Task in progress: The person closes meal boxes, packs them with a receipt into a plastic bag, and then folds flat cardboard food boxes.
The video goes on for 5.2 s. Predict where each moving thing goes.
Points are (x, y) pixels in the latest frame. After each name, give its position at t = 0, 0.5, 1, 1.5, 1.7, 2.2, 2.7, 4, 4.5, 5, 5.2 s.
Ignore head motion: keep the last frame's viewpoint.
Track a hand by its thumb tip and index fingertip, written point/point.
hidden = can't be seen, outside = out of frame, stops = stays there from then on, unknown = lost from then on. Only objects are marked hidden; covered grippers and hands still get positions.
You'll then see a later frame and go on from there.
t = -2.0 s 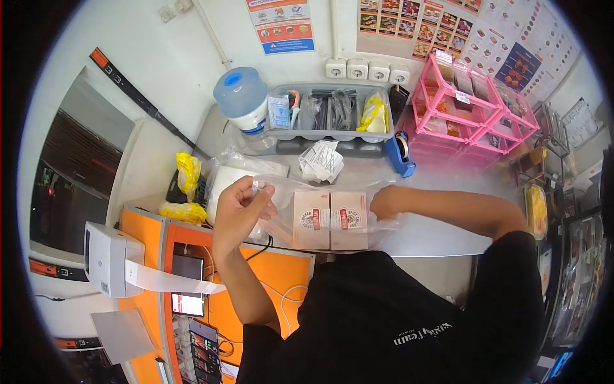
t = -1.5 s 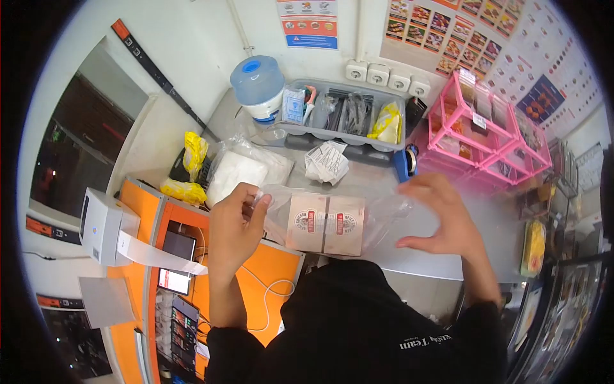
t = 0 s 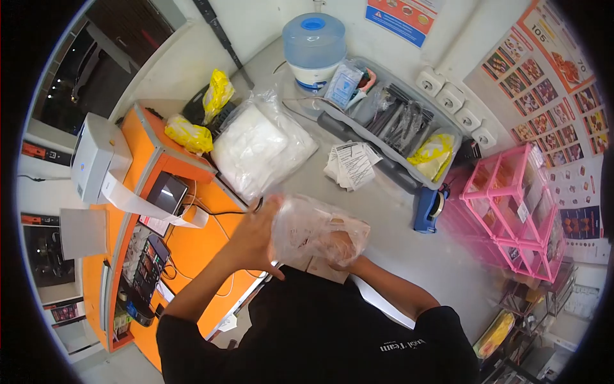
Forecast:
clear plastic bag with meal boxes: (317, 240) (336, 267) (350, 301) (351, 308) (348, 318) (356, 277) (324, 268) (338, 244) (330, 236) stops
left hand: (287, 272)/(285, 204) (329, 272)/(351, 251) (352, 331)/(385, 338) (348, 346)/(376, 343) (351, 350)/(374, 344) (362, 298)/(374, 277) (340, 287)/(352, 268) (344, 257)/(348, 232) (344, 241)/(340, 235) stops
right hand: (313, 243)/(314, 239) (307, 308)/(296, 292) (304, 342)/(286, 324) (310, 362)/(291, 332) (327, 272)/(312, 237) (377, 227)/(370, 216) (376, 296)/(371, 296) (366, 270)/(382, 252) (389, 220)/(390, 222) (345, 110)/(352, 107) (352, 118)/(358, 115)

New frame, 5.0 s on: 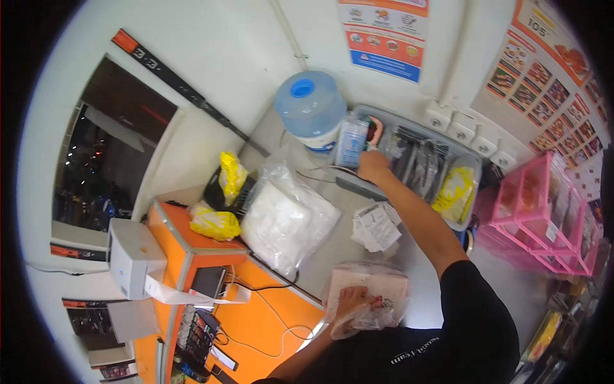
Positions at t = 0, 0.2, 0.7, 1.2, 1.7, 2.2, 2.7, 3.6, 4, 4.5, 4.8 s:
clear plastic bag with meal boxes: (367, 297) (367, 297) (370, 304) (369, 315) (368, 316) (370, 318) (368, 313) (366, 315) (372, 312) stops
thin black cable tie: hidden hidden hidden hidden hidden hidden hidden hidden (361, 317) (374, 311) (372, 312)
left hand: (379, 308)/(375, 301) (379, 308)/(375, 301) (377, 314)/(378, 307) (369, 307)/(372, 299) (369, 311)/(374, 306) (361, 316)/(368, 304) (365, 314)/(362, 304) (374, 306)/(374, 300) (364, 304)/(367, 297) (363, 306)/(367, 301) (364, 308)/(367, 302)
right hand: (359, 171)/(365, 165) (368, 177)/(373, 171) (375, 170)/(381, 173) (380, 306)/(382, 310) (383, 304)/(382, 304) (381, 302)/(383, 297) (375, 307)/(376, 300) (372, 325)/(378, 322) (359, 324)/(359, 320) (371, 314)/(381, 308) (370, 313)/(378, 308)

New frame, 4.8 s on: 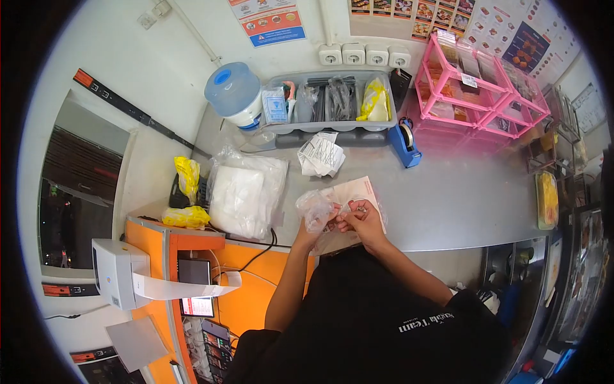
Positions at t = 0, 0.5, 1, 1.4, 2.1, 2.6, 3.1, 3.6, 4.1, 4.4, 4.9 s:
clear plastic bag with meal boxes: (343, 213) (338, 214) (339, 212) (332, 206) (333, 203) (332, 205) (337, 207) (332, 209) (331, 217) (347, 246) (287, 302)
left hand: (336, 211)/(337, 208) (338, 215)/(338, 211) (336, 209)/(334, 209) (328, 194)/(326, 199) (328, 198)/(328, 198) (332, 203)/(324, 178) (317, 192)/(307, 175) (334, 189)/(308, 168) (346, 228)/(342, 226) (341, 272)/(336, 264) (301, 327)/(252, 310)
right hand: (344, 213)/(350, 207) (346, 209)/(347, 202) (351, 213)/(350, 212) (351, 217)/(355, 212) (330, 220)/(334, 218) (326, 208)/(346, 183) (344, 176)/(343, 175) (330, 194)/(323, 188) (345, 204)/(356, 210) (355, 235)/(358, 232) (287, 336)/(287, 322)

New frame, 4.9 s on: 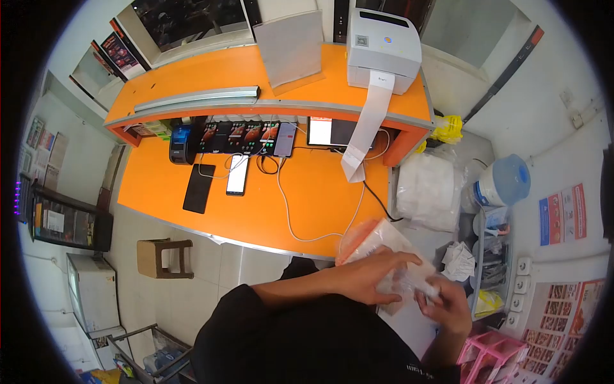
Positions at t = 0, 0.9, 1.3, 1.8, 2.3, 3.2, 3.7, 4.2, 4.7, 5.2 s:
clear plastic bag with meal boxes: (382, 264) (329, 215) stops
small white printed label: (382, 80) (382, 80) (382, 80) (383, 82) (380, 78) (386, 180) (384, 222) (354, 224) (353, 224) (351, 219)
left hand: (396, 302)/(418, 260) (307, 239)/(313, 199) (314, 149)/(318, 134) (371, 89)/(369, 87) (368, 89)/(368, 85) (371, 187)/(370, 187) (378, 237)/(376, 228) (359, 255)/(358, 233) (366, 253)/(362, 232) (297, 275)/(287, 270)
right hand: (423, 310)/(432, 307) (332, 208)/(337, 223) (389, 127)/(400, 116) (383, 92)/(390, 79) (376, 92)/(381, 89) (396, 203)/(413, 184) (391, 217)/(393, 217) (355, 219)/(375, 202) (351, 204)/(372, 177) (357, 192)/(367, 168)

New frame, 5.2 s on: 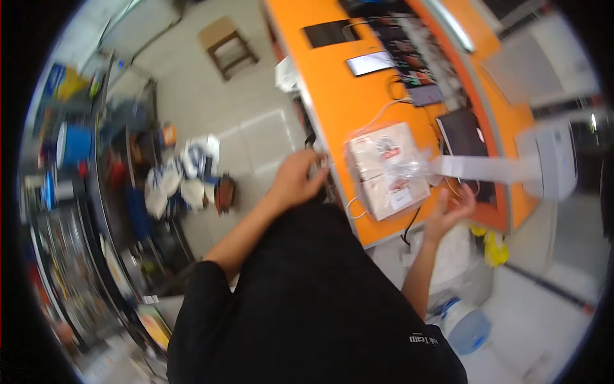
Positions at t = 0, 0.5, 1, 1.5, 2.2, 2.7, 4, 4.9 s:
left hand: (324, 171)/(323, 157) (253, 233)/(253, 241) (226, 209)/(227, 210) (162, 217)/(172, 219) (221, 224)/(228, 213) (233, 262)/(238, 247) (278, 293)/(290, 294) (281, 259)/(294, 257)
right hand: (444, 190)/(465, 189) (428, 195)/(441, 196) (393, 180)/(409, 188) (219, 89)/(227, 84) (171, 121)/(173, 119) (188, 167)/(191, 166) (240, 309)/(241, 320) (282, 286)/(291, 292)

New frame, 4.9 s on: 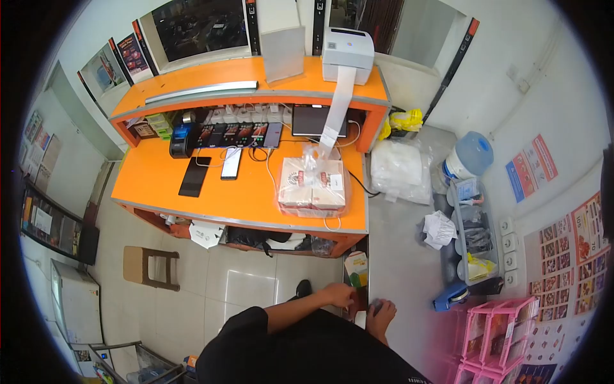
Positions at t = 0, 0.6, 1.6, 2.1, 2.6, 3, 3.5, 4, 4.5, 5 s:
long white label paper strip: (337, 110) (337, 110) (307, 104) (168, 225) (128, 255) (105, 300) (86, 309) (68, 279) (69, 224) (80, 187)
left hand: (349, 300)/(352, 290) (220, 284)/(220, 290) (243, 251)/(239, 257) (176, 232)/(177, 229) (123, 294)/(123, 291) (81, 294)/(80, 295) (71, 305)/(72, 308) (56, 274)/(57, 272) (56, 221)/(56, 217) (69, 178)/(73, 173)
right hand: (373, 307)/(382, 300) (354, 116)/(368, 106) (304, 76)/(304, 82) (117, 188)/(122, 192) (85, 213)/(87, 205) (83, 293)/(86, 297) (66, 302)/(69, 304) (52, 269)/(49, 268) (57, 221)/(58, 218) (69, 175)/(68, 173)

